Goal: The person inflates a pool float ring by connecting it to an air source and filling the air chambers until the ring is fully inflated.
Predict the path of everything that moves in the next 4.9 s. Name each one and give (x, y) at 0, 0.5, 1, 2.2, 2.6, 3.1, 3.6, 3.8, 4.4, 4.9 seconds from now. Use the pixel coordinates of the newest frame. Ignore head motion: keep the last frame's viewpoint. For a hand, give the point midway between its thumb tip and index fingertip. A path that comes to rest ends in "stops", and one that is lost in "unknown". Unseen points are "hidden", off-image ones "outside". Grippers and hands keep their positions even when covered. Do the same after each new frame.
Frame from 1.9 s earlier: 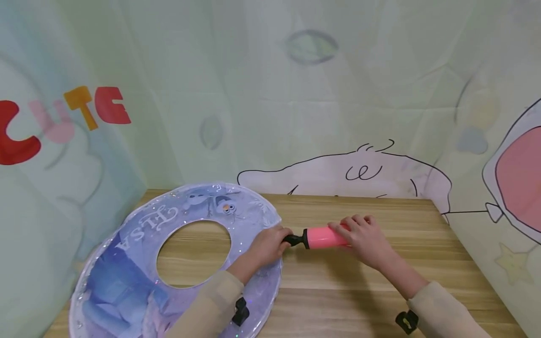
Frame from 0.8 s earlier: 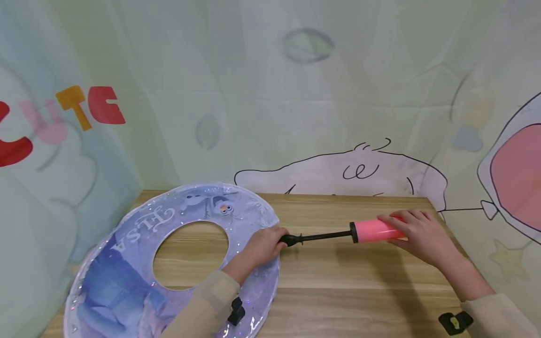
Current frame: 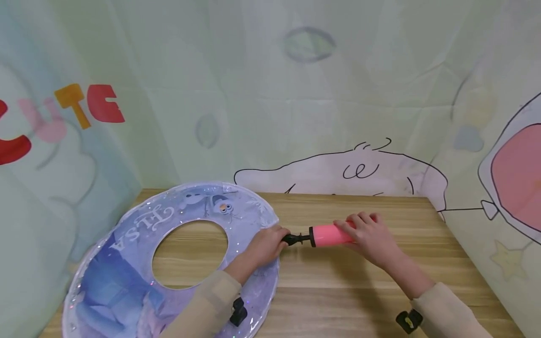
pink hand air pump: (329, 235) (323, 236) (337, 237) (341, 234) (326, 234) (323, 235) (340, 237) (348, 236) (356, 233) (330, 233)
right hand: (329, 234) (321, 236) (339, 236) (345, 232) (324, 232) (321, 234) (343, 236) (355, 235) (363, 232) (327, 231)

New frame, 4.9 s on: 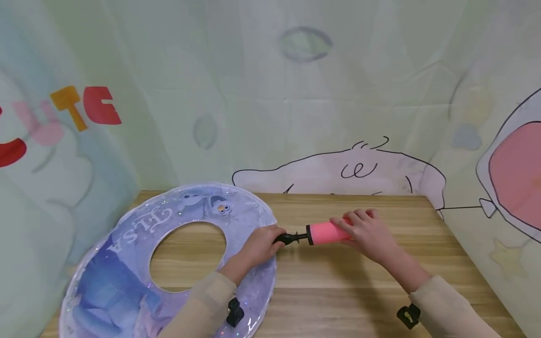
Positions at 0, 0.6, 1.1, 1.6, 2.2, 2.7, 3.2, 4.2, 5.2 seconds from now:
pink hand air pump: (328, 233) (326, 237) (345, 236) (362, 233) (331, 234) (325, 237) (341, 238) (342, 235) (328, 237)
right hand: (325, 231) (324, 235) (351, 234) (369, 230) (330, 233) (323, 237) (343, 237) (347, 233) (326, 236)

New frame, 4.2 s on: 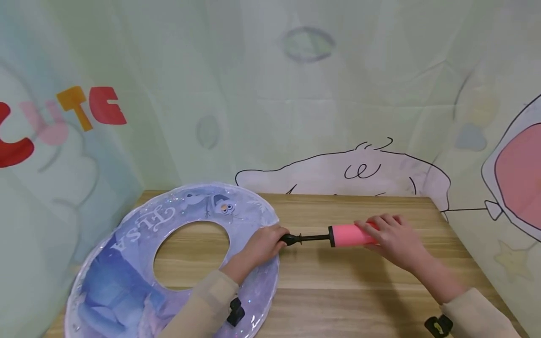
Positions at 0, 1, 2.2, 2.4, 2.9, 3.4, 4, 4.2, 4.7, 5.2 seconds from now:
pink hand air pump: (345, 236) (331, 238) (349, 233) (339, 233) (323, 236) (334, 236) (357, 232) (361, 229) (338, 231) (323, 235)
right hand: (350, 234) (329, 237) (353, 232) (341, 231) (319, 234) (334, 235) (364, 230) (368, 228) (337, 230) (318, 233)

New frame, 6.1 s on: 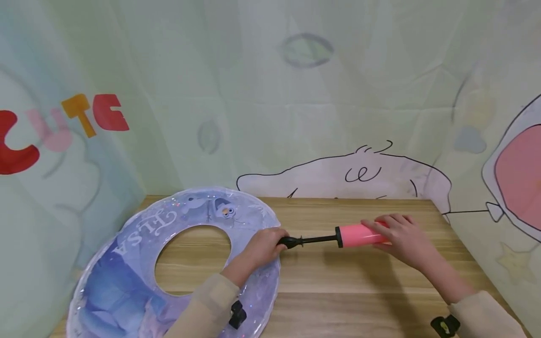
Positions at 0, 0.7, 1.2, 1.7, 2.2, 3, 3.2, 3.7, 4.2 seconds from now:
pink hand air pump: (351, 236) (353, 236) (331, 240) (326, 242) (343, 242) (362, 238) (350, 240) (329, 239) (327, 239)
right hand: (357, 234) (360, 235) (333, 236) (325, 241) (347, 241) (366, 236) (359, 239) (329, 237) (326, 239)

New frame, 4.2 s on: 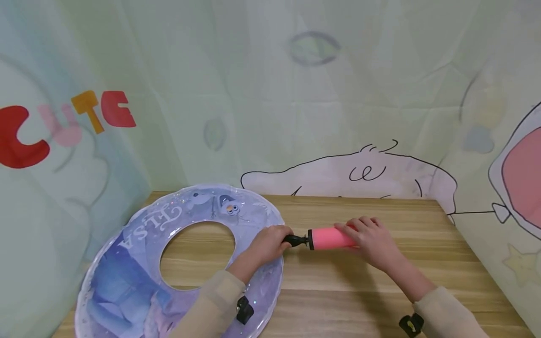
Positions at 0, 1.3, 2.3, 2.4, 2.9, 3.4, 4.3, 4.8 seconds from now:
pink hand air pump: (330, 238) (357, 238) (330, 236) (333, 237) (351, 236) (367, 233) (325, 235) (333, 236)
right hand: (329, 237) (363, 236) (329, 236) (333, 237) (357, 235) (377, 231) (324, 233) (334, 234)

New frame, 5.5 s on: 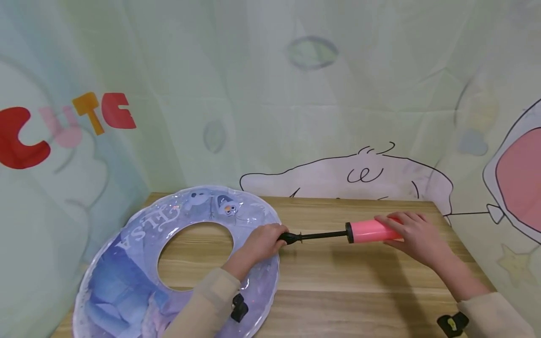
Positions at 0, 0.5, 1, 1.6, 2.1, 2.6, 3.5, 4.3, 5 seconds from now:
pink hand air pump: (358, 232) (343, 234) (322, 234) (331, 237) (351, 235) (355, 234) (321, 235) (345, 233) (347, 231)
right hand: (365, 231) (347, 233) (320, 233) (331, 235) (359, 234) (362, 233) (319, 233) (350, 233) (354, 232)

